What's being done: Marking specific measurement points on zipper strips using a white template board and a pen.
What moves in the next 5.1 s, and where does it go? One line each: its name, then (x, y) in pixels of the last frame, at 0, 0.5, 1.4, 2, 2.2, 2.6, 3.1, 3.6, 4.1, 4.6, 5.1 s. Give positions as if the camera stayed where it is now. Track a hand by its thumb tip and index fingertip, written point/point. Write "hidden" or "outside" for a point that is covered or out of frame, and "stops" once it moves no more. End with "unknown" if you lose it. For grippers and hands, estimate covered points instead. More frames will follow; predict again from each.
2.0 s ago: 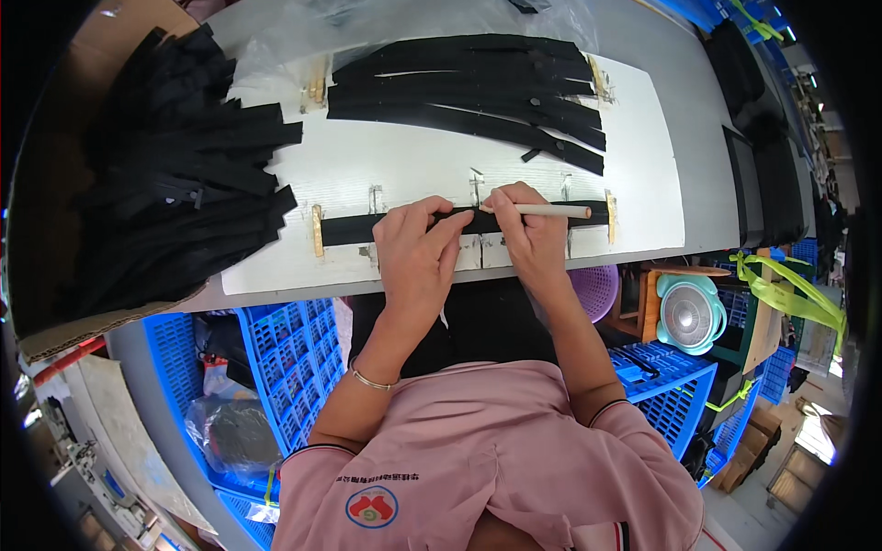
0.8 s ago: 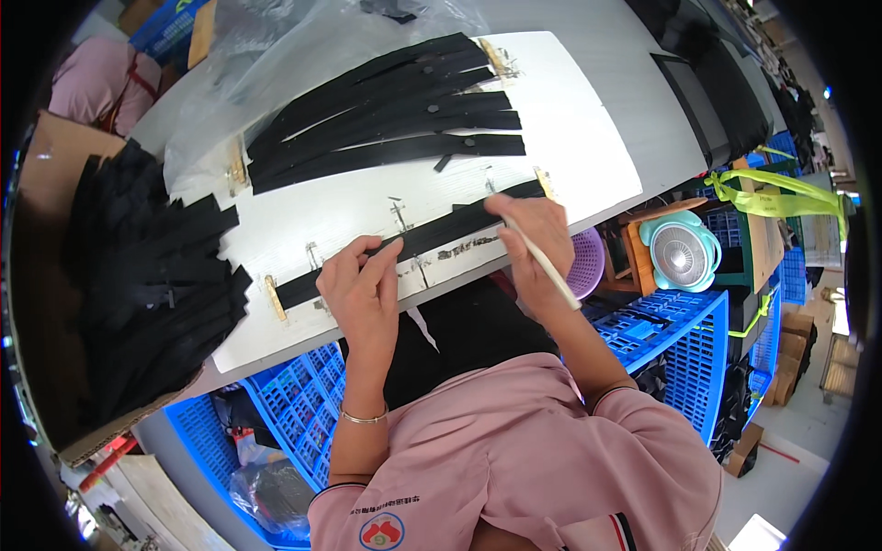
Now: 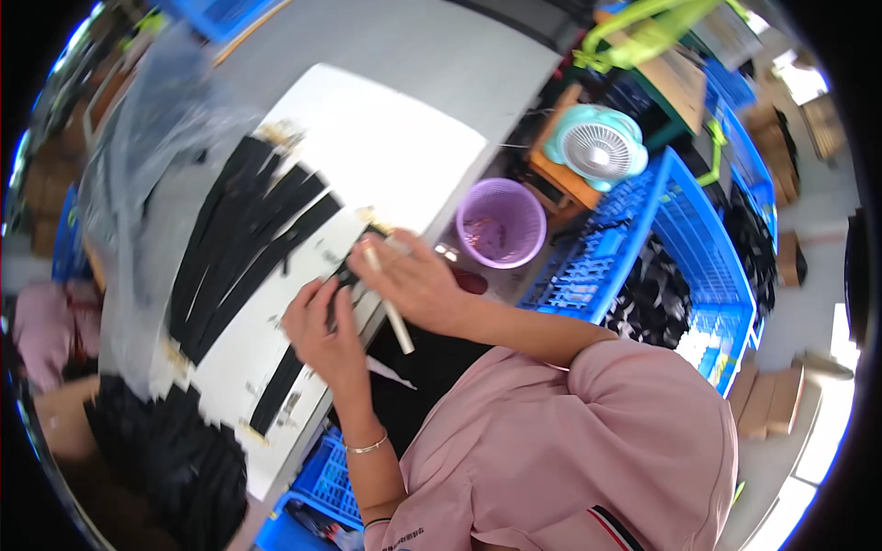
white marking pen: (389, 300) (406, 237) (381, 228) (404, 208) (409, 201) (400, 197) (392, 207) (359, 352) (426, 262) (420, 262) (290, 356)
black zipper strip: (311, 331) (308, 336) (312, 337) (316, 336) (293, 316) (275, 298) stops
black zipper strip: hidden hidden hidden hidden hidden hidden (203, 494) (268, 419) (311, 334) (310, 332) (305, 341)
left hand: (342, 296)/(332, 284) (349, 290)/(341, 281) (352, 288)/(342, 278) (353, 326)/(329, 307) (322, 313)/(300, 296) (276, 382)/(260, 368) (234, 428)/(228, 427) (327, 346)/(305, 322) (294, 408)/(272, 393) (312, 401)/(274, 396) (309, 399)/(275, 395)
right hand: (380, 278)/(357, 258) (356, 249)/(349, 245) (351, 252)/(365, 260) (374, 229)/(381, 249) (375, 219)/(380, 238) (368, 215)/(373, 234) (358, 227)/(363, 244) (341, 343)/(308, 331) (404, 254)/(379, 232) (400, 251)/(375, 233) (268, 383)/(269, 380)

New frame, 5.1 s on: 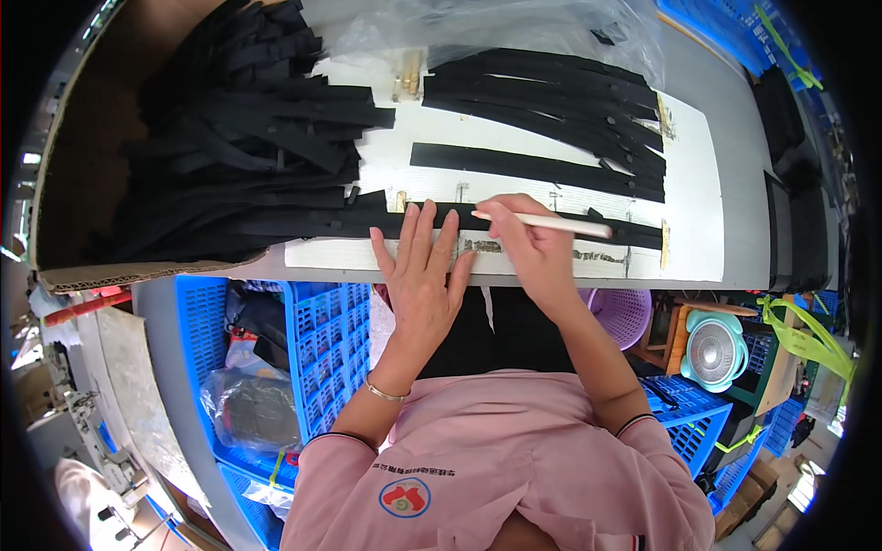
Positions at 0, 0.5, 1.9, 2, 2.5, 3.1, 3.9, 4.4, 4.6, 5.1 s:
white marking pen: (542, 222) (518, 214) (608, 221) (606, 221) (597, 223) (674, 234) (663, 233) (671, 240) (685, 249) (682, 243)
black zipper strip: (542, 225) (542, 223) (541, 225) (539, 226) (540, 224) (541, 226) (544, 227) (546, 227) (545, 208) (548, 167)
black zipper strip: (262, 226) (262, 226) (262, 226) (262, 226) (262, 226) (262, 226) (262, 226) (262, 226) (262, 226) (305, 220)
left hand: (466, 254)/(451, 217) (470, 253)/(448, 214) (535, 277)/(533, 228) (541, 276)/(537, 229) (536, 271)/(534, 232) (533, 271)/(531, 232) unknown
right hand: (495, 210)/(482, 206) (473, 206)/(472, 202) (574, 204)/(560, 208) (573, 206)/(559, 212) (563, 217)/(554, 229) (649, 217)/(632, 224) (639, 219)/(625, 227) (645, 232)/(631, 242) (656, 229)/(641, 240) (656, 223)/(641, 233)

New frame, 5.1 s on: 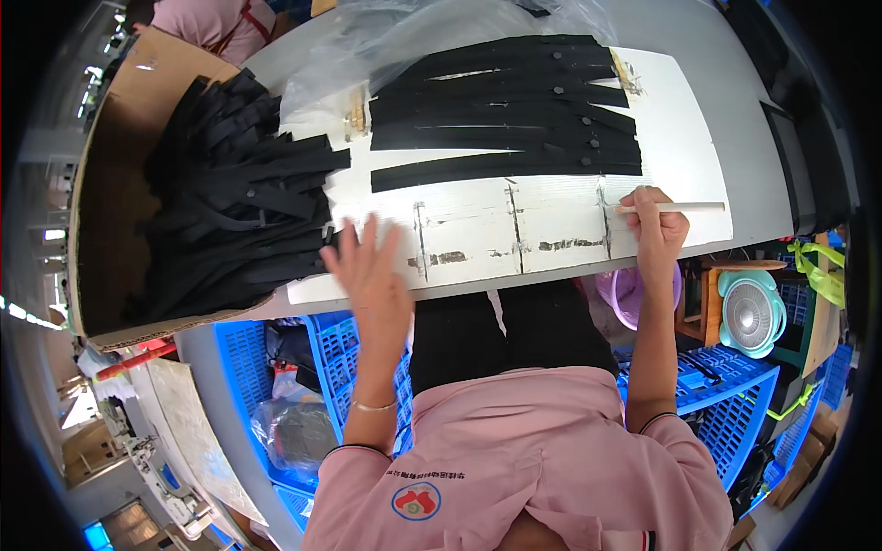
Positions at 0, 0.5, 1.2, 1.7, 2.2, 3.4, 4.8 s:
white marking pen: (671, 207) (667, 210) (646, 266) (649, 261) (487, 216) (565, 213) (626, 216)
black zipper strip: (298, 264) (330, 254) (512, 226) (496, 228) (483, 231) (495, 228) (510, 225)
left hand: (385, 277)/(395, 229) (414, 237)/(420, 209) (490, 278)/(470, 228) (442, 276)/(407, 233) (456, 276)/(414, 232) (454, 276)/(413, 233) (512, 278)/(494, 232)
right hand: (637, 191)/(624, 207) (632, 189)/(619, 189) (628, 246)/(644, 212) (639, 232)/(640, 206) (439, 219)/(441, 217) (519, 206)/(508, 219) (579, 212)/(570, 227)

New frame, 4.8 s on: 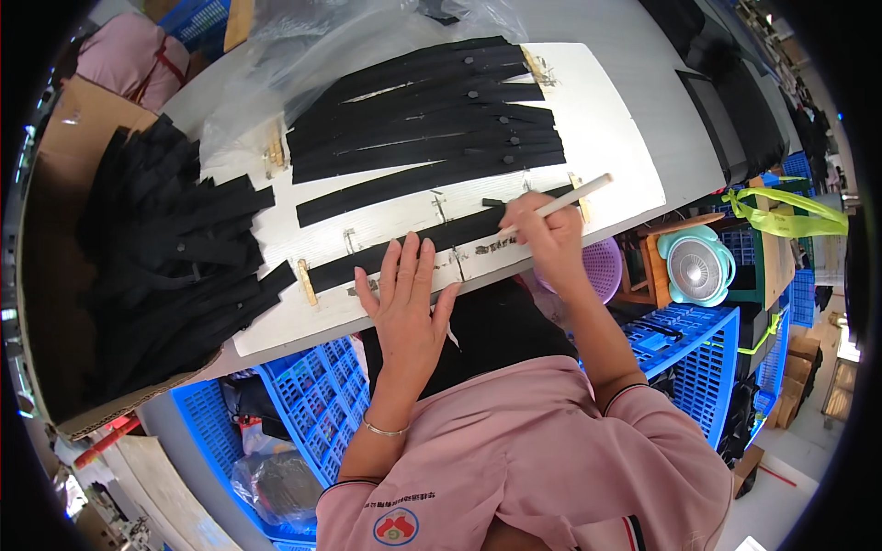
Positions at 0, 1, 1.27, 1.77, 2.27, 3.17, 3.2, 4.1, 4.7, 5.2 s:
white marking pen: (557, 205) (569, 189) (574, 190) (649, 246) (624, 254) (584, 265) (576, 264) (590, 241) (432, 226) (413, 230)
black zipper strip: (444, 236) (443, 234) (442, 233) (445, 230) (424, 154) stops
black zipper strip: (211, 328) (211, 328) (211, 328) (211, 328) (211, 328) (296, 287) (311, 283) (433, 235) (416, 243) (396, 253)
left hand: (454, 287)/(428, 246) (517, 220)/(514, 205) (516, 218)/(512, 205) (496, 252)/(480, 211) (464, 191)/(448, 161) (411, 243)/(407, 222) (439, 244)/(433, 220) (391, 290)/(344, 263) (400, 294)/(348, 266) (404, 293)/(354, 266)
right hand: (510, 210)/(503, 226) (536, 184)/(530, 191) (541, 191)/(534, 203) (621, 244)/(583, 248) (662, 407)/(632, 373) (552, 254)/(527, 234) (534, 249)/(515, 228) (575, 221)/(578, 192) (387, 234)/(374, 235) (372, 242)/(371, 239)

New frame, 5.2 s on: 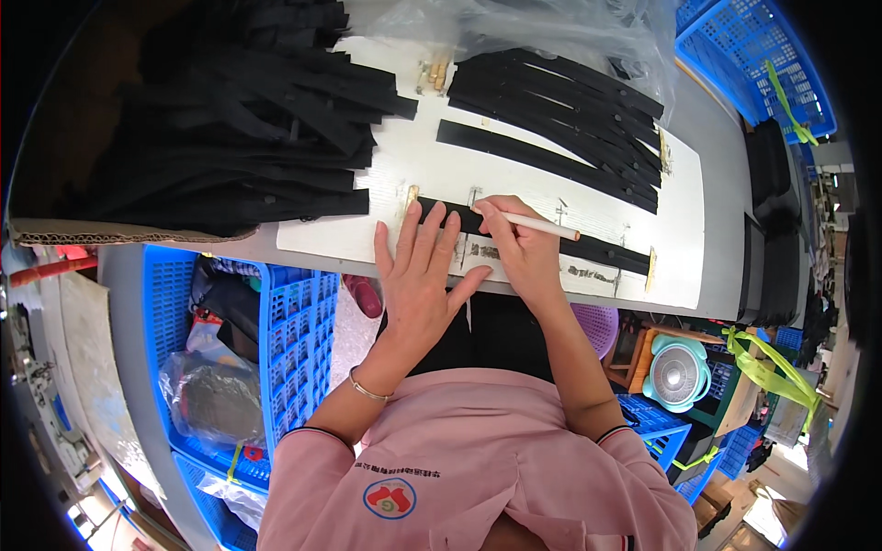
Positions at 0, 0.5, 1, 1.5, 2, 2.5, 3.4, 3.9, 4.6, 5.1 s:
white marking pen: (526, 222) (524, 227) (611, 242) (598, 242) (598, 246) (658, 265) (649, 258) (661, 269) (663, 266) (659, 276)
black zipper strip: (543, 236) (546, 237) (553, 236) (561, 238) (554, 238) (558, 238) (557, 239) (544, 239) (557, 191) (557, 191)
black zipper strip: hidden hidden hidden hidden hidden hidden hidden (229, 203) (229, 203) (360, 220)
left hand: (481, 271)/(452, 221) (480, 269)/(452, 220) (472, 269)/(447, 221) (516, 264)/(511, 227) (535, 246)/(538, 236) (533, 245)/(535, 237) (600, 257)/(604, 249) (579, 267)/(585, 242) (367, 224)/(384, 198) (489, 233)/(500, 218)
right hand: (486, 211)/(479, 207) (481, 222)/(475, 228) (582, 224)/(567, 226) (567, 224)/(559, 229) (566, 235)/(559, 243) (629, 246)/(613, 251) (627, 247)/(616, 252) (641, 254)/(626, 262) (646, 247)/(631, 252) (644, 248)/(634, 238)

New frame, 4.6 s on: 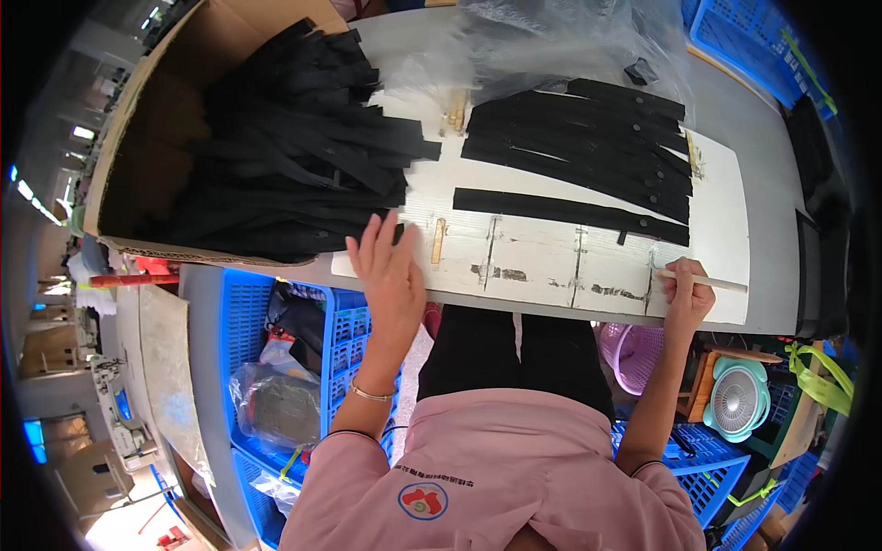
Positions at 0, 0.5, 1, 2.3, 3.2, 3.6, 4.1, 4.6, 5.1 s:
white marking pen: (701, 280) (697, 291) (618, 305) (604, 260) (546, 239) (542, 245) (630, 252) (624, 252) (618, 252)
black zipper strip: (289, 238) (391, 250) (509, 253) (572, 263) (560, 262) (562, 259) (569, 258) (574, 261) (577, 261)
left hand: (409, 254)/(421, 231) (519, 258)/(528, 243) (530, 274)/(518, 231) (496, 265)/(479, 229) (503, 280)/(487, 239) (504, 281)/(487, 241) (497, 283)/(480, 242) (570, 303)/(559, 257) (564, 300)/(560, 255)
right hand: (683, 261)/(668, 268) (677, 262)/(669, 253) (607, 288)/(623, 257) (570, 250)/(557, 243) (508, 233)/(505, 231) (502, 244)/(502, 247) (599, 238)/(586, 246) (595, 238)/(583, 246) (586, 249)/(579, 259)

